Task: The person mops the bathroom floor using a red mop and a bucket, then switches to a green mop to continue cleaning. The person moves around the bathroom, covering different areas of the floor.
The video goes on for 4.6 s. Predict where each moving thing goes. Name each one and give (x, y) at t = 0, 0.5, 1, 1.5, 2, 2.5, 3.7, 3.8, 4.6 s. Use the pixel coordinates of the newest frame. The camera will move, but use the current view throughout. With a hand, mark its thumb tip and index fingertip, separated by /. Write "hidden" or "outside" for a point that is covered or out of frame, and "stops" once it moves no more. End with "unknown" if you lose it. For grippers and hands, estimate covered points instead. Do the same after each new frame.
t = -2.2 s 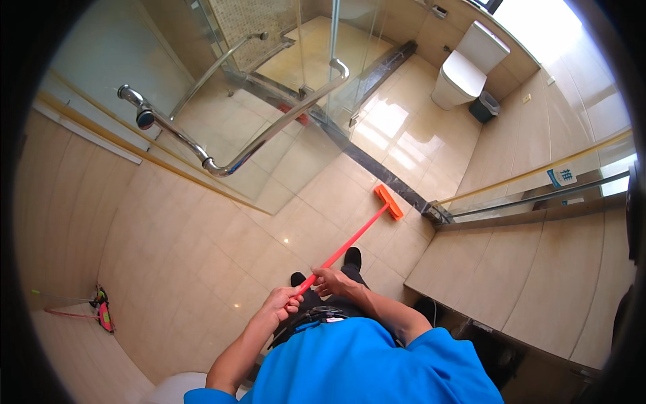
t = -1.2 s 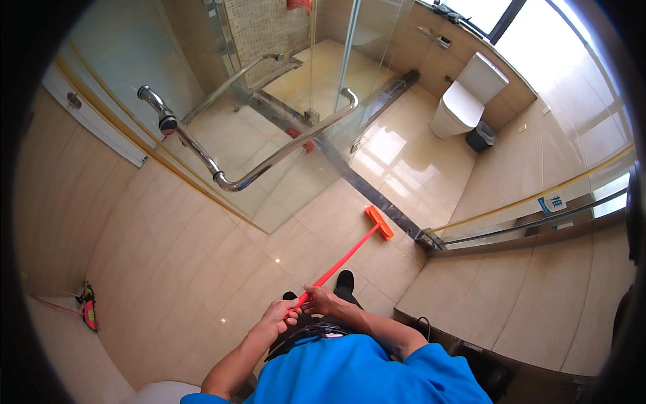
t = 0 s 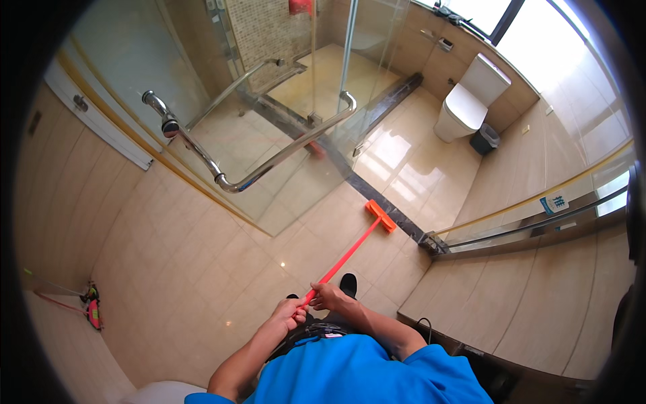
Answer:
red mop with orange head: (346, 256) (358, 251) (346, 256) (353, 251) (335, 255) (344, 248) (343, 234) (341, 234) (339, 225)
left hand: (305, 298)/(308, 302) (318, 294)/(320, 298) (305, 300)/(307, 305) (315, 295)/(317, 300) (296, 301)/(300, 304) (308, 292)/(311, 297) (309, 278)/(311, 283) (305, 280)/(308, 285) (303, 274)/(306, 278)
right hand: (312, 283)/(310, 295) (325, 279)/(323, 291) (312, 286)/(311, 298) (322, 279)/(319, 291) (304, 286)/(301, 297) (313, 277)/(313, 288) (314, 264)/(315, 275) (311, 266)/(311, 277) (309, 259)/(309, 271)

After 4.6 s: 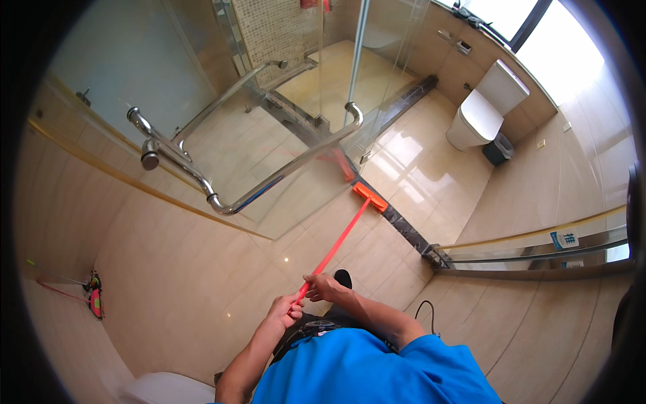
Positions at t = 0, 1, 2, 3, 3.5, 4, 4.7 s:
red mop with orange head: (338, 242) (346, 231) (373, 213) (360, 230) (371, 224) (355, 233) (343, 250)
left hand: (297, 292)/(301, 296) (302, 279)/(306, 283) (342, 271)/(349, 273) (327, 286)/(334, 288) (347, 272)/(352, 276) (328, 288)/(335, 288) (326, 302)/(330, 304)
right hand: (305, 276)/(305, 287) (307, 264)/(308, 271) (345, 241)/(344, 248) (336, 255)/(336, 265) (354, 242)/(354, 254) (334, 257)/(336, 267) (331, 267)/(335, 276)

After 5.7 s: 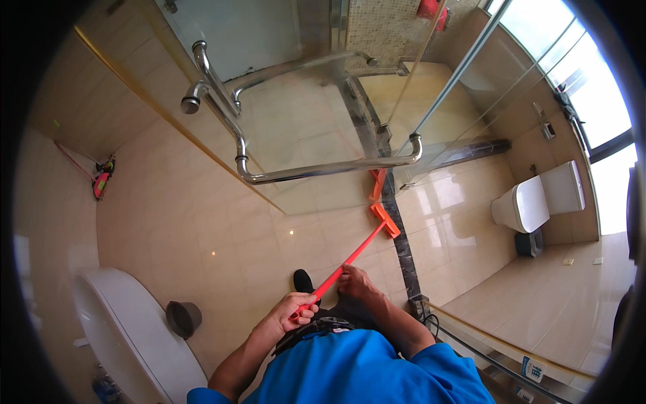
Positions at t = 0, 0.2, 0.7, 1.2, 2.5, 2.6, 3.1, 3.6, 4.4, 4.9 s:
red mop with orange head: (346, 265) (355, 263) (369, 268) (294, 287) (216, 276) (214, 274) (197, 266) (192, 244) (156, 255) (146, 266)
left hand: (313, 296)/(318, 300) (321, 301)/(328, 304) (334, 303)/(336, 308) (260, 336)/(265, 338) (201, 329)/(208, 330) (198, 323)/(204, 324) (177, 312)/(184, 311) (169, 288)/(174, 288) (147, 287)/(151, 287) (137, 292)/(141, 290)
right hand: (345, 266)/(344, 273) (348, 265)/(346, 271) (358, 270)/(356, 275) (293, 290)/(293, 296) (229, 284)/(232, 289) (225, 280)/(228, 284) (212, 273)/(215, 279) (208, 259)/(210, 262) (171, 268)/(177, 270) (162, 273)/(167, 274)

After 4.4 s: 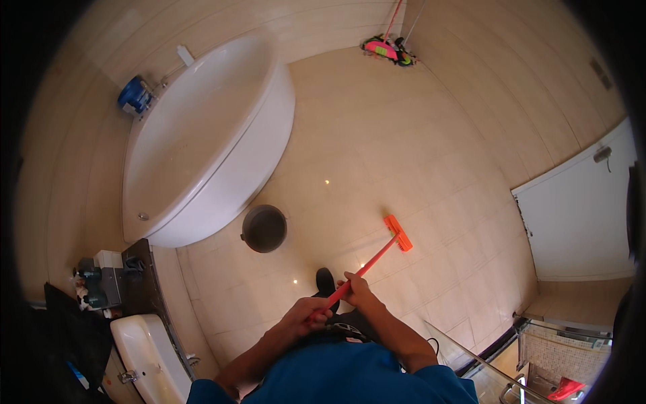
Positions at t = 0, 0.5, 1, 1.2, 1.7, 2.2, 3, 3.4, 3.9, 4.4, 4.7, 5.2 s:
red mop with orange head: (363, 270) (341, 241) (334, 217) (322, 209) (298, 211) (285, 209) (290, 193) (288, 210) (290, 209) (292, 205) (287, 198) (294, 185)
left hand: (326, 301)/(327, 306) (308, 271)/(313, 277) (301, 248)/(308, 251) (296, 243)/(303, 244) (273, 237)/(278, 240) (259, 239)/(267, 240) (269, 218)/(274, 224) (271, 247)/(273, 250) (278, 263)/(280, 264) (273, 255)/(276, 255) (261, 239)/(263, 237) (261, 234)/(261, 233)
right hand: (345, 272)/(342, 277) (331, 248)/(332, 253) (326, 232)/(328, 236) (316, 227)/(319, 231) (300, 221)/(303, 224) (289, 222)/(293, 225) (286, 215)/(288, 219) (276, 235)/(277, 237) (281, 232)/(279, 233) (282, 232)/(280, 233) (275, 222)/(274, 223) (275, 211)/(274, 213)

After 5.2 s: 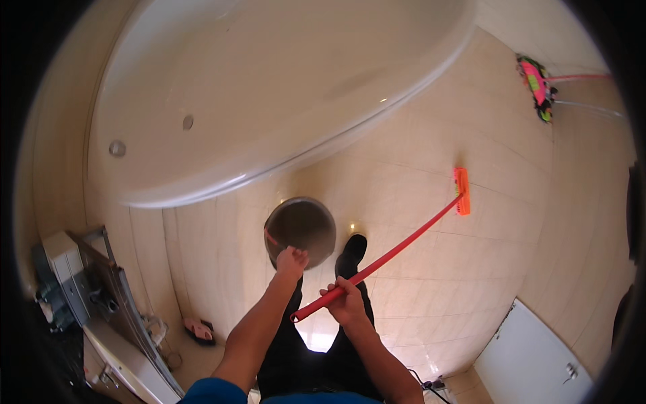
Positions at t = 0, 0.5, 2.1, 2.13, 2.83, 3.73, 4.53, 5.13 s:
red mop with orange head: (387, 257) (435, 242) (542, 180) (545, 178) (569, 175) (584, 170) (573, 168) (567, 168)
dark gray bucket: (300, 233) (348, 227) (520, 141) (523, 140) (543, 130) (548, 137) (542, 140) (543, 142)
left hand: (292, 247)/(294, 250) (326, 241)/(330, 247) (517, 147)/(516, 146) (520, 147)/(519, 145) (541, 132)/(541, 129) (545, 144)/(544, 142) (537, 147)/(536, 144) (547, 140)/(544, 140)
right hand: (340, 280)/(339, 284) (388, 261)/(383, 265) (530, 169)/(531, 176) (533, 168)/(534, 175) (564, 162)/(566, 168) (581, 161)/(582, 160) (572, 154)/(572, 151) (563, 151)/(562, 148)

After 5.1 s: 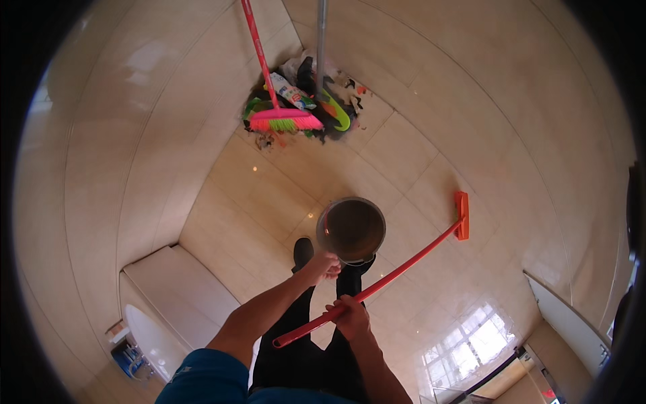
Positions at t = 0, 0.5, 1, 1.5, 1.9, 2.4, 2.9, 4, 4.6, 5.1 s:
red mop with orange head: (389, 278) (401, 272) (340, 238) (231, 141) (250, 118) (244, 47) (244, 27) outside outside outside
green mop with gray pole: (322, 35) (322, 35) (322, 35) (322, 35) (322, 35) (322, 35) (322, 35) (322, 35) outside (258, 31)
left hand: (339, 261)/(339, 262) (321, 322)/(322, 307) (247, 285)/(241, 274) (158, 186)/(159, 181) (167, 159)/(167, 148) (144, 84)/(143, 80) (154, 48)/(153, 28) outside outside outside
right hand: (347, 298)/(343, 299) (368, 272)/(366, 275) (312, 238)/(308, 240) (248, 159)/(246, 164) (276, 141)/(272, 144) (264, 86)/(263, 90) (279, 73)/(279, 78) outside outside (292, 35)/(280, 43)

